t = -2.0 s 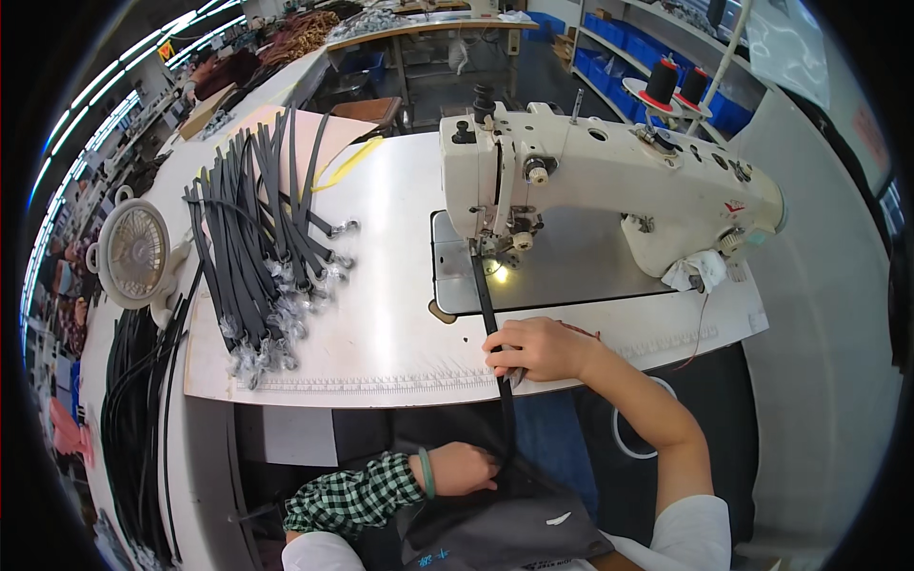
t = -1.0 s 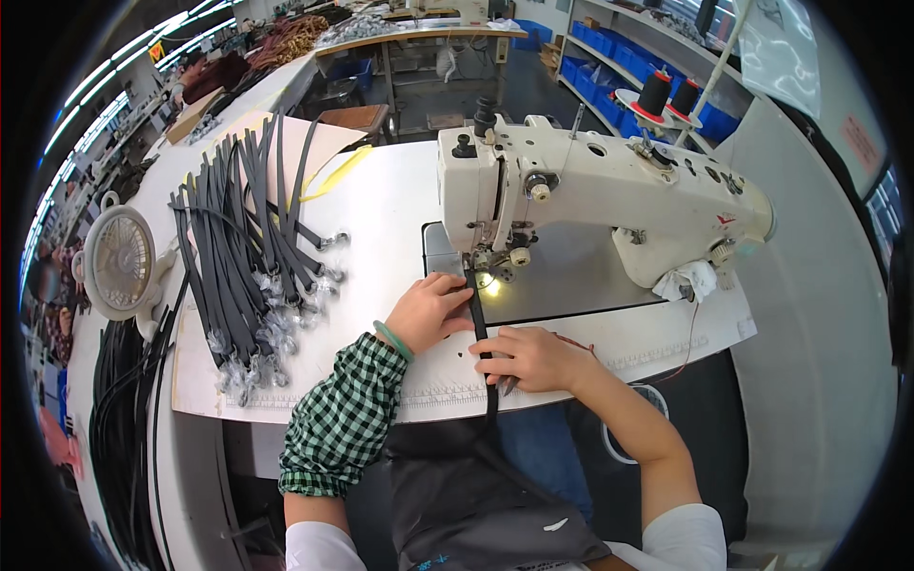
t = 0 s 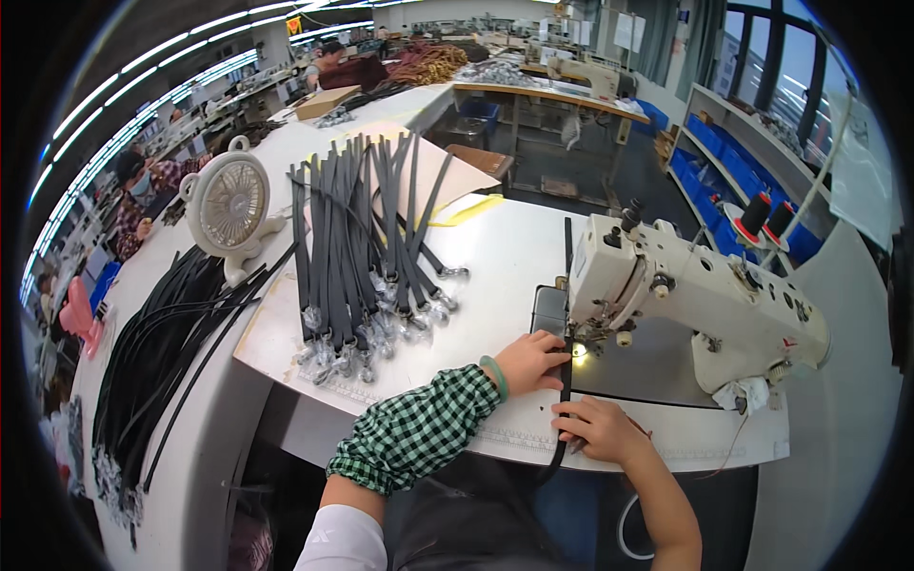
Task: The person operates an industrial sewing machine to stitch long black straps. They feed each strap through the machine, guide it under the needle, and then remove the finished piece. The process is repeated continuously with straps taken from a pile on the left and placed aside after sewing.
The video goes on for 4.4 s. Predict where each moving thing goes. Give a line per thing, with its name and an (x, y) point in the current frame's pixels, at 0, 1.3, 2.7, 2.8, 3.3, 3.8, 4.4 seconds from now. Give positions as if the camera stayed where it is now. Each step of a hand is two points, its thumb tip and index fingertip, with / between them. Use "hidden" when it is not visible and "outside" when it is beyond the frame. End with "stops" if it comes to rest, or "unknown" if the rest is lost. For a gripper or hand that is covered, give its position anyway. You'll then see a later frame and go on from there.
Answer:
black strap with wrapped metal clasp: (567, 368) (566, 375) (566, 380) (565, 374) (565, 360) (566, 347) (561, 342)
metal thread snips on red cord: (576, 445) (571, 446) (582, 450) (584, 444) (587, 414) (618, 403) hidden
left hand: (556, 387)/(570, 356) (552, 386)/(564, 354) (552, 386)/(564, 355) (552, 386)/(564, 356) (550, 373)/(562, 364) (558, 366)/(561, 350) (557, 361)/(561, 355)
right hand: (565, 436)/(562, 426) (563, 438)/(562, 428) (577, 441)/(569, 430) (582, 435)/(571, 424) (593, 407)/(577, 396) (626, 391)/(614, 372) (834, 334)/(832, 342)

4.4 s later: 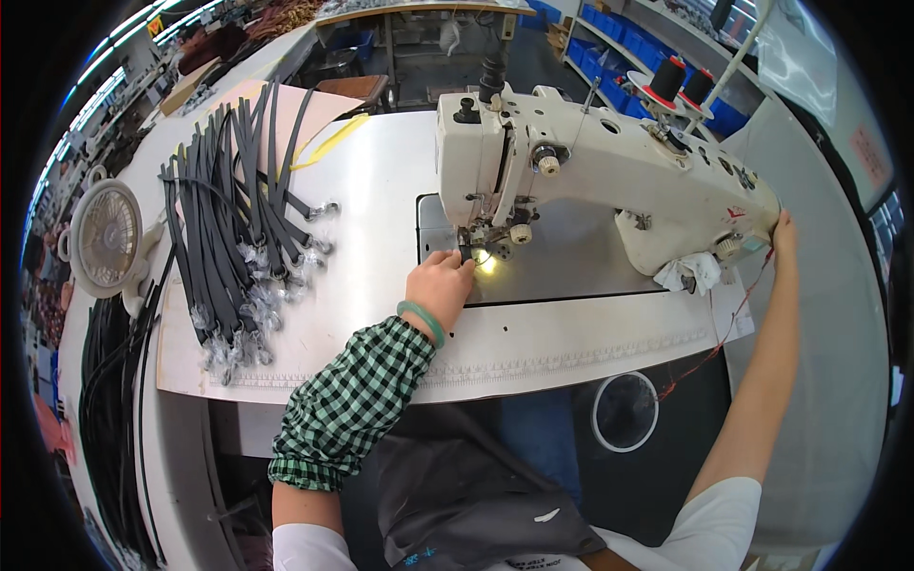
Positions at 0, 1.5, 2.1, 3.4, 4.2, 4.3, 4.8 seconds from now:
right hand: (786, 209)/(785, 217) (789, 206)/(787, 210) (788, 209)/(788, 210) (791, 228)/(784, 230) (785, 220)/(777, 222) (785, 224)/(777, 225) (783, 239)/(772, 234)

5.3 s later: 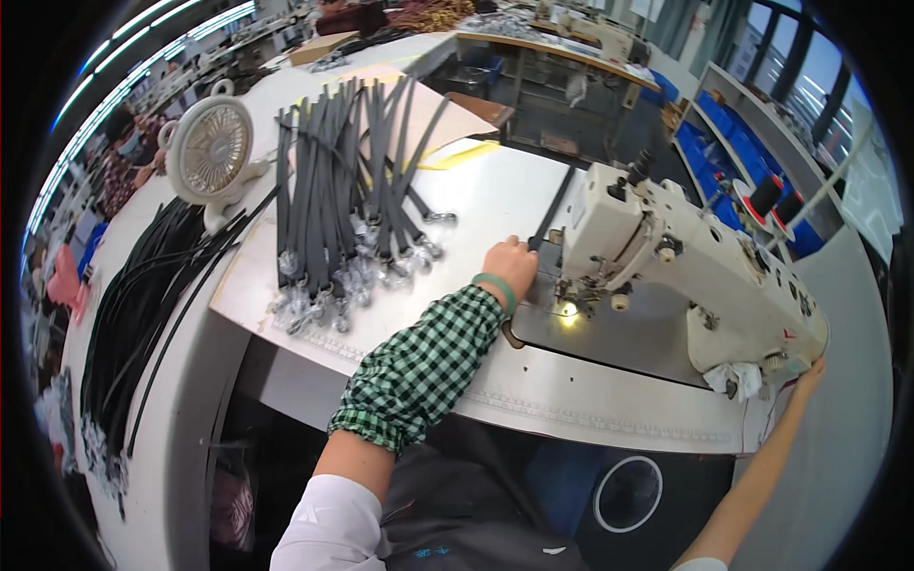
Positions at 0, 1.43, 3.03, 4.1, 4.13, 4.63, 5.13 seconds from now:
black strap with wrapped metal clasp: hidden (498, 405) (514, 389) stops
left hand: (522, 267)/(525, 263) (479, 287)/(491, 284) (529, 319)/(549, 307) stops
right hand: (821, 353)/(817, 349) (503, 499)/(503, 500) (823, 310)/(821, 317) (817, 350)/(809, 354) (816, 355)/(809, 357) (828, 327)/(828, 328) (817, 351)/(809, 355)

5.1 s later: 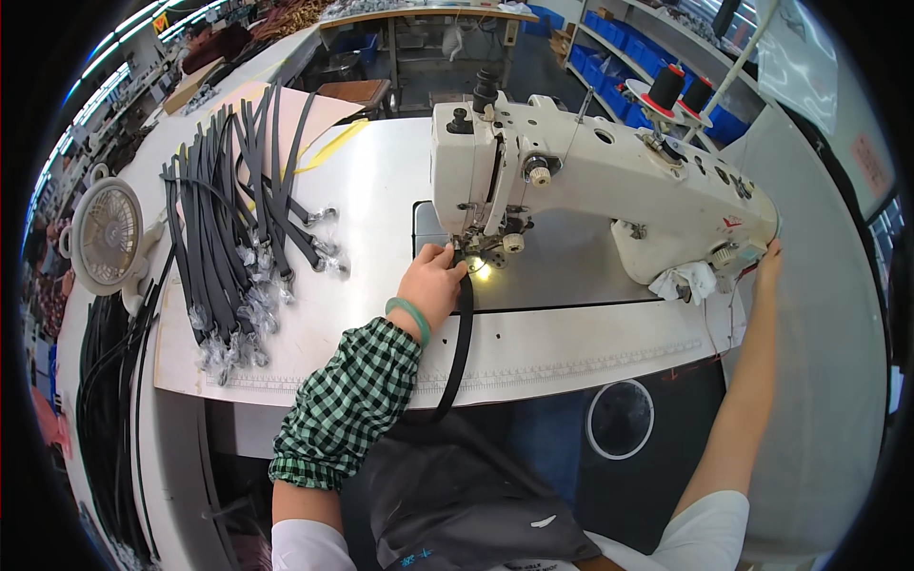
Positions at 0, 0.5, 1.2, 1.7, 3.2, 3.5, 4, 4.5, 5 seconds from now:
black strap with wrapped metal clasp: (458, 365) (459, 365) (444, 371) (451, 365) (448, 366) (458, 365) (475, 366) (477, 355) (469, 309)
left hand: (452, 283)/(461, 268) (450, 283)/(464, 265) (431, 288)/(448, 271) (442, 279)/(459, 265) (440, 276)/(455, 264) (452, 276)/(466, 262) (451, 296)/(460, 283) (450, 296)/(459, 281) (438, 220)/(428, 198)
right hand: (775, 235)/(767, 240) (773, 239)/(767, 239) (766, 226)/(760, 224) (773, 201)/(774, 198) (772, 204)/(769, 211) (770, 247)/(763, 246) (674, 275)/(671, 268) (477, 370)/(474, 357) (483, 366)/(475, 338)

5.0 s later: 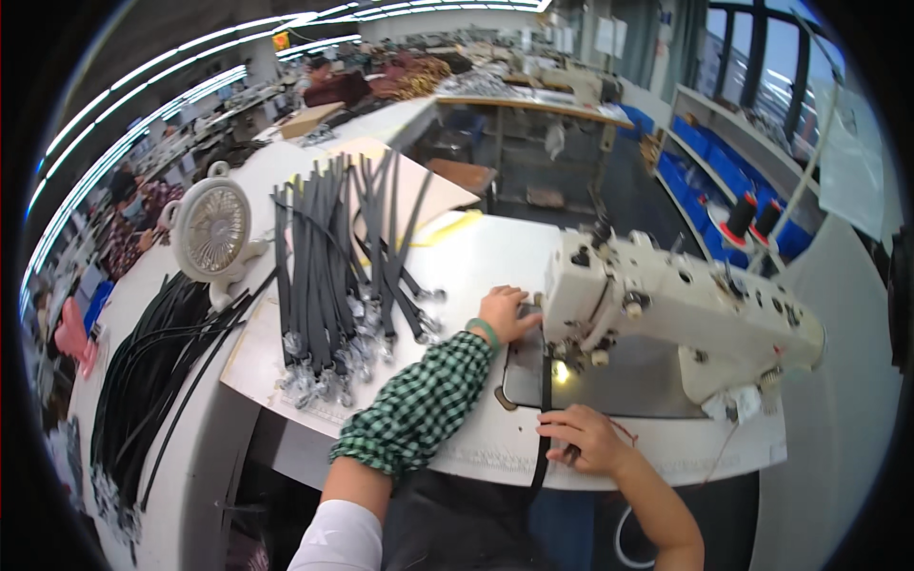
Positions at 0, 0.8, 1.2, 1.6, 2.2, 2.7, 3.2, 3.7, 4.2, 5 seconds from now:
black strap with wrapped metal clasp: (531, 301) (490, 277) (498, 291) (499, 290) (504, 290) (461, 235) (150, 366) hidden hidden hidden
black strap with wrapped metal clasp: (546, 404) (542, 446) (542, 446) (542, 446) (548, 455) (550, 428) (552, 424) (546, 419) (543, 412) (544, 407)
metal thread snips on red cord: (566, 454) (583, 398) (542, 371) (529, 362) (557, 449) (562, 446) (567, 444) (557, 446) (548, 452) (550, 452)
left hand: (532, 320)/(527, 299) (498, 343)/(499, 332) (507, 378)/(509, 363) (512, 390)/(516, 363) (512, 388)/(516, 341) (416, 298)/(409, 276) (91, 432)/(97, 404) (326, 352)/(335, 337) (530, 390)/(538, 381) (536, 396)/(544, 372)
right hand: (547, 455)/(547, 429) (575, 403)/(583, 390) (550, 386)/(557, 377) (542, 379)/(545, 364) (547, 437)/(545, 430) (550, 432)/(546, 425) (550, 430)/(548, 424) (550, 432)/(545, 426) (543, 440)/(544, 435) (541, 441)/(545, 435)

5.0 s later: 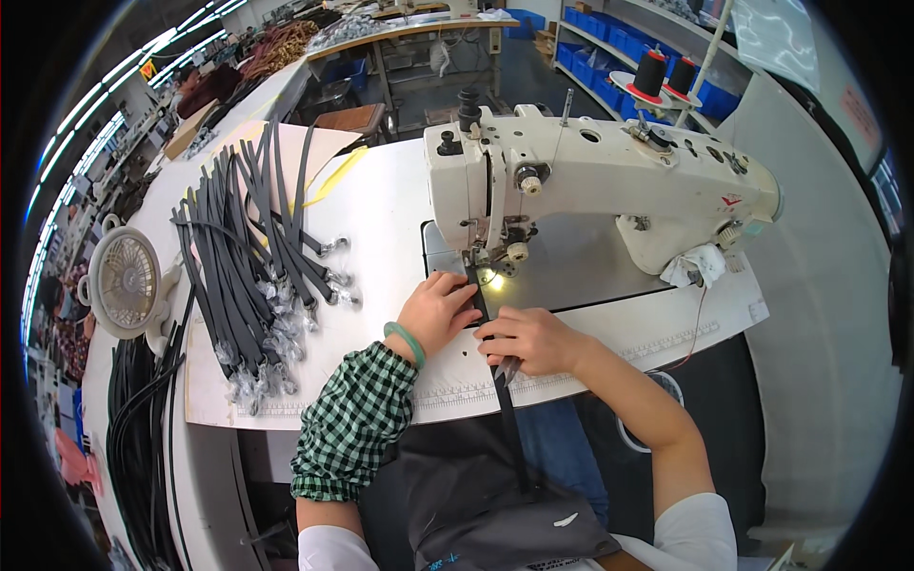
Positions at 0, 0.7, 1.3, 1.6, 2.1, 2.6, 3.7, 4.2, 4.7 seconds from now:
black strap with wrapped metal clasp: (486, 323) (484, 313) (480, 302) (479, 299) (479, 293) (474, 281) (442, 223) (416, 181) (394, 199)
metal thread snips on red cord: (507, 370) (507, 370) (509, 369) (510, 368) (511, 367) (523, 368) (798, 175) (785, 198) (783, 235)
left hand: (474, 314)/(473, 286) (474, 312)/(476, 284) (480, 319)/(478, 282) (479, 317)/(478, 282) (479, 321)/(478, 284) (470, 305)/(473, 294) (460, 253)/(466, 249) (456, 264)/(451, 257) (458, 274)/(455, 268)
right hand: (494, 361)/(495, 353) (495, 360)/(495, 353) (496, 358)/(495, 351) (497, 357)/(495, 349) (498, 358)/(492, 349) (512, 357)/(515, 350) (788, 170)/(794, 173) (787, 196)/(783, 206) (773, 217)/(762, 216)

